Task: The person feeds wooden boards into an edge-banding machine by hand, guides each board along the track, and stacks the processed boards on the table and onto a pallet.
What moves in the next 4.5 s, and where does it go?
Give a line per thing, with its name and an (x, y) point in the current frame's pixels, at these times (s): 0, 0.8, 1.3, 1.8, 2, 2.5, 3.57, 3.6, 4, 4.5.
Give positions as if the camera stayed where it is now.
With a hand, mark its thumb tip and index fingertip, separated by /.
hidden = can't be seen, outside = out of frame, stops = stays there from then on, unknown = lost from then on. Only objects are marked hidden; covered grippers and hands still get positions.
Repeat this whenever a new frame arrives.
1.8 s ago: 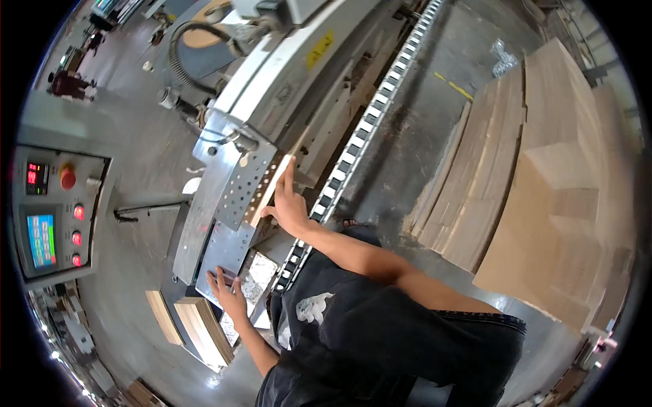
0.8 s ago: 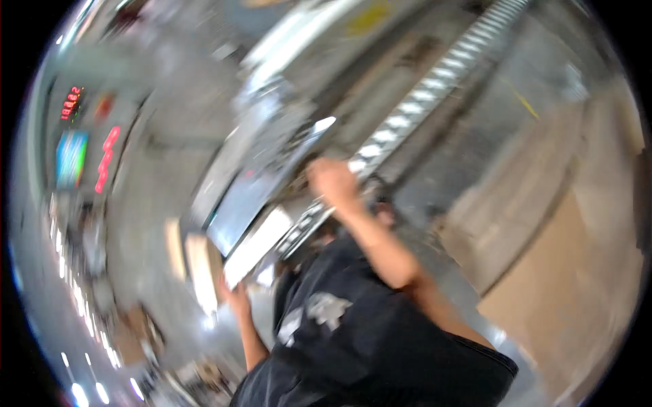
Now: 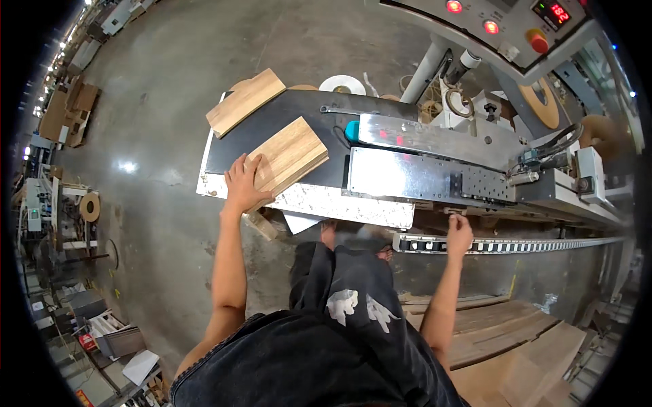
light wooden board: (282, 157) (391, 186) (413, 174) (421, 173) (427, 173) (452, 179) (507, 210) (510, 209) hidden hidden
left hand: (268, 198)/(257, 158) (363, 213)/(378, 177) (391, 199)/(402, 171) (387, 199)/(400, 169) (390, 197)/(398, 167) (391, 202)/(395, 165) (388, 195)/(386, 163) (390, 197)/(390, 166) (326, 192)/(317, 160) (277, 196)/(268, 157)
right hand: (453, 214)/(453, 215) (436, 217)/(437, 221) (433, 218)/(434, 220) (368, 206)/(409, 199) (367, 203)/(408, 200) (401, 197)/(434, 201) (476, 200)/(499, 207) (479, 202)/(497, 208) (429, 212)/(438, 207) (435, 215)/(438, 214)

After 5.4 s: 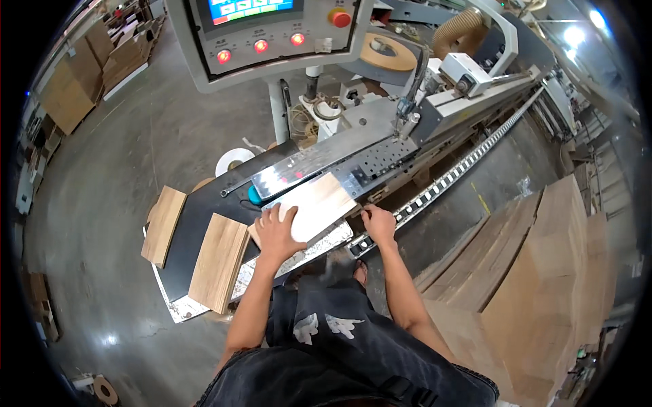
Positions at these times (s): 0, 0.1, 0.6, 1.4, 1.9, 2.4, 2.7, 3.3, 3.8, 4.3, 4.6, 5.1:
light wooden board: (305, 211) (315, 207) (321, 192) (324, 189) (343, 183) (369, 171) (392, 173) hidden hidden hidden hidden hidden
light wooden board: (217, 261) (217, 261) (217, 261) (217, 261) (217, 261) (217, 261) (217, 261) (217, 261) (216, 262) (213, 250) (259, 220) (325, 199)
left hand: (304, 246)/(295, 209) (313, 241)/(305, 204) (322, 227)/(316, 194) (315, 221)/(303, 197) (316, 231)/(291, 207) (338, 211)/(327, 192) (374, 193)/(357, 184) (353, 212)/(334, 201) (242, 263)/(212, 248) (233, 272)/(206, 242) (259, 262)/(239, 224) (324, 227)/(323, 199)
right hand: (365, 212)/(368, 210) (365, 212)/(368, 210) (366, 212)/(369, 210) (310, 230)/(346, 208) (330, 216)/(362, 197) (357, 197)/(386, 175) (382, 181)/(410, 163) (398, 170)/(408, 164) (379, 193)/(384, 191) (376, 200)/(380, 197) (331, 259)/(307, 239) outside

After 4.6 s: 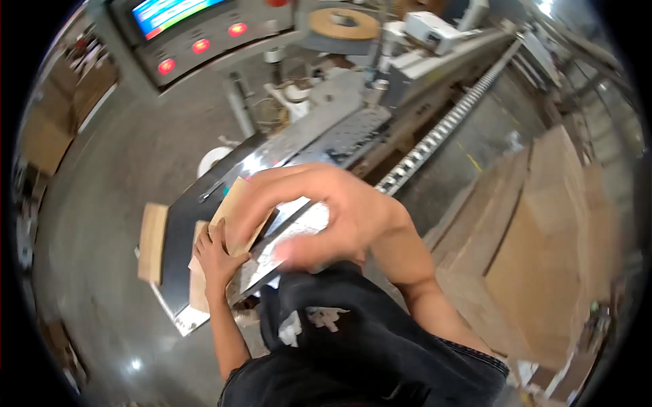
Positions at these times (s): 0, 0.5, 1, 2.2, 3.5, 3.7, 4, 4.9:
light wooden board: (236, 219) (301, 186) (302, 178) (337, 154) hidden hidden hidden hidden
light wooden board: (201, 280) (201, 280) (201, 280) (201, 280) (201, 280) (205, 255) (202, 253) (265, 209)
left hand: (246, 259)/(220, 225) (307, 213)/(301, 186) (313, 200)/(309, 173) (302, 211)/(275, 190) (276, 236)/(256, 222) (232, 273)/(209, 261) (230, 287)/(196, 264) (266, 256)/(246, 215)
right hand: (289, 254)/(262, 236) outside (348, 166)/(357, 152) (319, 190)/(349, 170) (353, 183)/(358, 178) (353, 183)/(359, 183) (354, 180)/(362, 184) (349, 185)/(353, 187)

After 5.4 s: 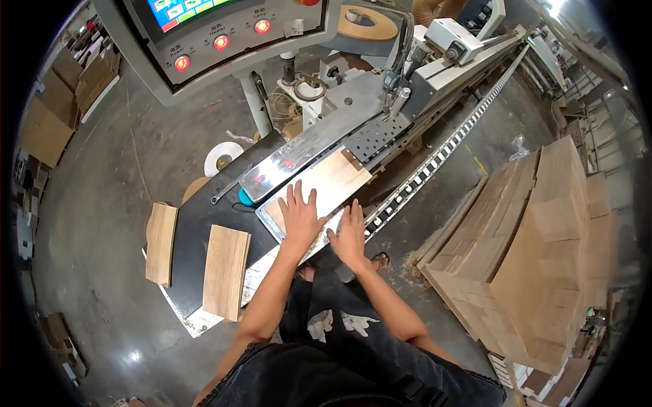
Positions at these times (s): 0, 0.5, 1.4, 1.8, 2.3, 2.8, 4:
light wooden board: (319, 191) (321, 182) (369, 154) (385, 148) (423, 125) hidden hidden
light wooden board: (225, 272) (225, 272) (225, 272) (225, 272) (225, 272) (224, 270) (309, 205)
left hand: (324, 221)/(313, 190) (324, 210)/(312, 183) (291, 210)/(272, 198) (292, 209)/(273, 196) (283, 224)/(264, 208) (246, 294)/(213, 272) (302, 242)/(295, 200)
right hand: (331, 228)/(349, 206) (314, 224)/(339, 194) (349, 183)/(376, 162) (371, 164)/(396, 144) (368, 176)/(373, 172) (361, 186)/(368, 186) (368, 179)/(369, 179)

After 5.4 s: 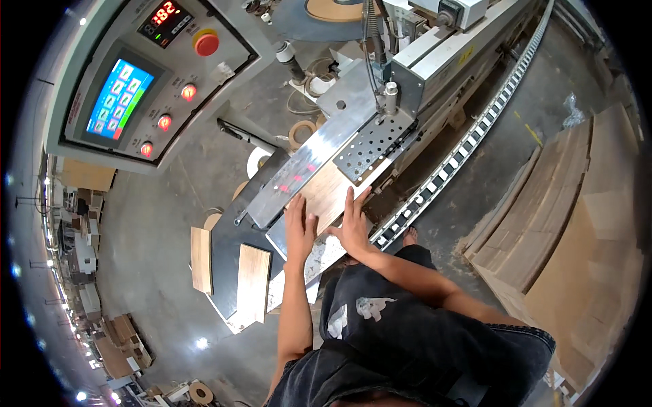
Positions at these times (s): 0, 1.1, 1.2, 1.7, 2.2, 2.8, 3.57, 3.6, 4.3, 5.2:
light wooden board: (332, 187) (400, 147) (411, 138) hidden hidden hidden hidden hidden hidden hidden
light wooden board: (253, 283) (253, 283) (253, 283) (253, 283) (255, 274) (252, 264) (309, 214) (310, 214) (313, 208) (355, 175)
left hand: (314, 215)/(303, 198) (308, 217)/(279, 212) (307, 216)/(280, 211) (298, 252)/(282, 241) (276, 295)/(249, 276) (270, 294)/(244, 273) (318, 242)/(306, 217) (318, 241)/(306, 215) (323, 236)/(309, 208) (323, 241)/(285, 223)
right hand: (326, 229)/(354, 186) (391, 160)/(430, 122) (401, 151)/(439, 116) (392, 180)/(406, 164) (385, 194)/(393, 185) (377, 198)/(384, 193) (374, 201)/(378, 198) (374, 202)/(377, 199) (323, 243)/(344, 211) (352, 204)/(386, 171)

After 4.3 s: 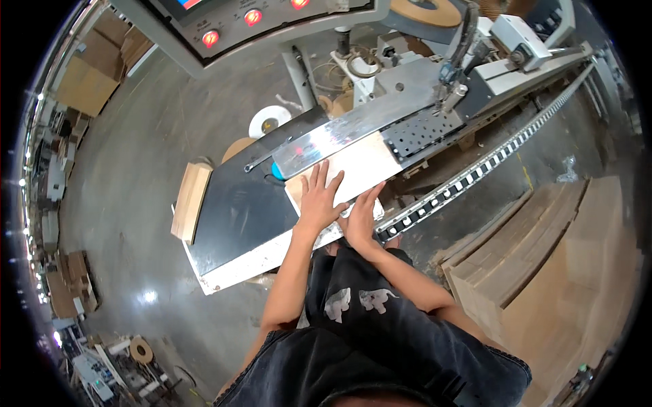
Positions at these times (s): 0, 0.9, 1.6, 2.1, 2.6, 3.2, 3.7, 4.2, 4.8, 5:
light wooden board: (344, 174) (392, 155) (429, 140) hidden hidden hidden hidden hidden hidden hidden
left hand: (343, 206)/(339, 173) (342, 210)/(309, 182) (317, 204)/(291, 176) (313, 185)/(290, 161) (411, 233)/(409, 211) (483, 366)/(498, 360) (511, 389)/(514, 385) (527, 375)/(522, 369) (529, 379)/(527, 379) (527, 378)/(525, 379)
right hand: (338, 213)/(371, 186) (380, 182)/(417, 162) (414, 156)/(443, 133) (453, 229)/(469, 217) (444, 334)/(450, 332) (464, 386)/(464, 384) (474, 405)/(471, 401) unknown

